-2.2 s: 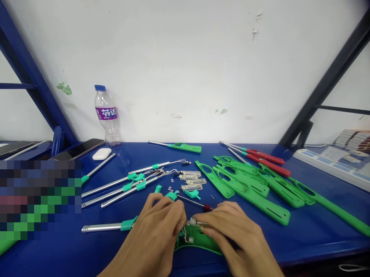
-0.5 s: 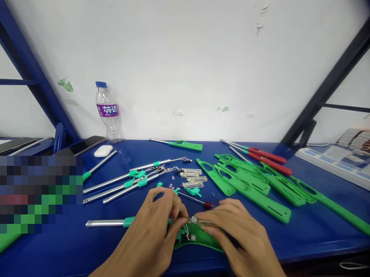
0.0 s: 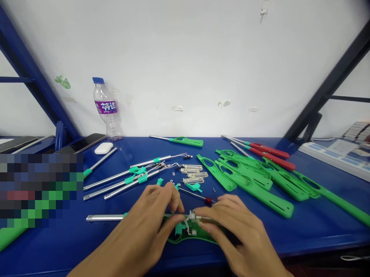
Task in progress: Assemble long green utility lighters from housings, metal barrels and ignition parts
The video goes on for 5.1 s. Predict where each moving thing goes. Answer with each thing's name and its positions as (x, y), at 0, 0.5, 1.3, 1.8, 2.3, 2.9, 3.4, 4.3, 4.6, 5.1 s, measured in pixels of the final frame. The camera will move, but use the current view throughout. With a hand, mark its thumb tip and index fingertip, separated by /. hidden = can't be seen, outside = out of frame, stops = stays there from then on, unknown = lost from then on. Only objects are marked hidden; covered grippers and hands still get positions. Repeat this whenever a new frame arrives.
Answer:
green lighter housing with ignition parts: (194, 231) (186, 230) (187, 229) (187, 227) (187, 223) (189, 223) (195, 222) (193, 221) (196, 221) (199, 223)
metal barrel with teal collar: (110, 218) (127, 216) (106, 217) (93, 217) (98, 214) (110, 215) (110, 221) (111, 219) (112, 219) (106, 221)
left hand: (173, 209)/(170, 215) (144, 210)/(150, 218) (145, 208)/(149, 226) (144, 211)/(149, 227) (154, 213)/(163, 216) (150, 211)/(177, 212) (172, 231)/(183, 227) (177, 229)/(188, 227) (178, 229)/(186, 228) (175, 218)/(184, 217)
right hand: (204, 220)/(193, 218) (202, 221)/(194, 217) (203, 217)/(194, 215) (205, 217)/(195, 212) (202, 220)/(191, 215) (207, 215)/(191, 207) (210, 213)/(191, 209) (208, 213)/(190, 205) (210, 209)/(200, 207) (225, 176)/(224, 179)

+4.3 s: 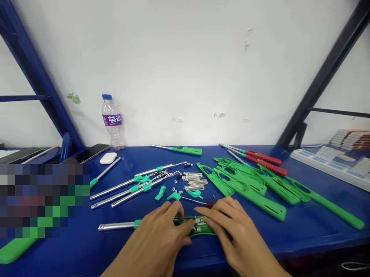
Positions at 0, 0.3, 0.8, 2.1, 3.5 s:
metal barrel with teal collar: (120, 225) (121, 226) (118, 227) (107, 229) (109, 225)
green housing cover half: (217, 181) (217, 181) (218, 179) (195, 225) (195, 224)
left hand: (181, 235)/(192, 233) (183, 234)/(190, 233) (180, 222)/(189, 222) (157, 220)/(170, 214) (151, 220)/(172, 211)
right hand: (211, 218)/(193, 211) (212, 213)/(203, 212) (224, 182)/(224, 186) (205, 229)/(199, 212) (207, 229)/(197, 216)

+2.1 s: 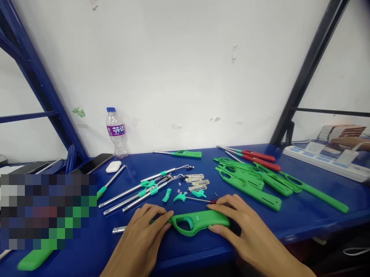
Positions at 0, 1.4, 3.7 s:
green lighter housing with ignition parts: (200, 226) (201, 225) (192, 234)
metal barrel with teal collar: (123, 229) (123, 227) (117, 238)
green housing cover half: (201, 220) (201, 220) (194, 231)
right hand: (211, 224)/(204, 210) (212, 224)/(202, 214) (197, 239)/(194, 232)

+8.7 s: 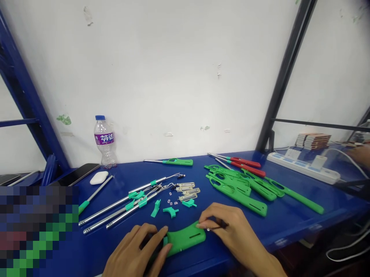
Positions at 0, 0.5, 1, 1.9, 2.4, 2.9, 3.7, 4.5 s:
small red-handled screwdriver: (220, 226) (218, 229) (222, 236) (222, 242) (222, 205) (220, 198) (214, 192) (207, 198)
right hand: (199, 222)/(199, 228) (199, 227)/(198, 232) (200, 234)/(206, 247) (200, 234)/(207, 249) (221, 201)/(210, 200) (220, 203)/(217, 210) (211, 188)/(207, 171) (204, 196)/(205, 173)

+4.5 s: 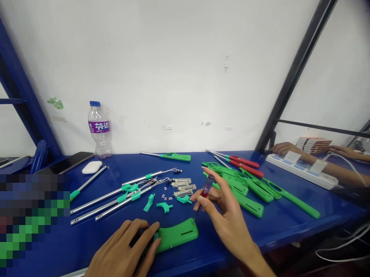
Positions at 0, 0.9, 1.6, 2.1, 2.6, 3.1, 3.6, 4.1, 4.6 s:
metal barrel with teal collar: (77, 274) hidden hidden outside outside stops
small red-handled screwdriver: (203, 196) (206, 198) (205, 201) (202, 202) (202, 203) (204, 204) (202, 202) (203, 205) (202, 209)
right hand: (200, 194)/(203, 169) (204, 193)/(199, 181) (210, 194)/(199, 179) (198, 201)/(195, 185) (203, 196)/(195, 187) (207, 193)/(197, 181) (203, 195)/(193, 186) (205, 196)/(192, 183) (203, 202)/(191, 188)

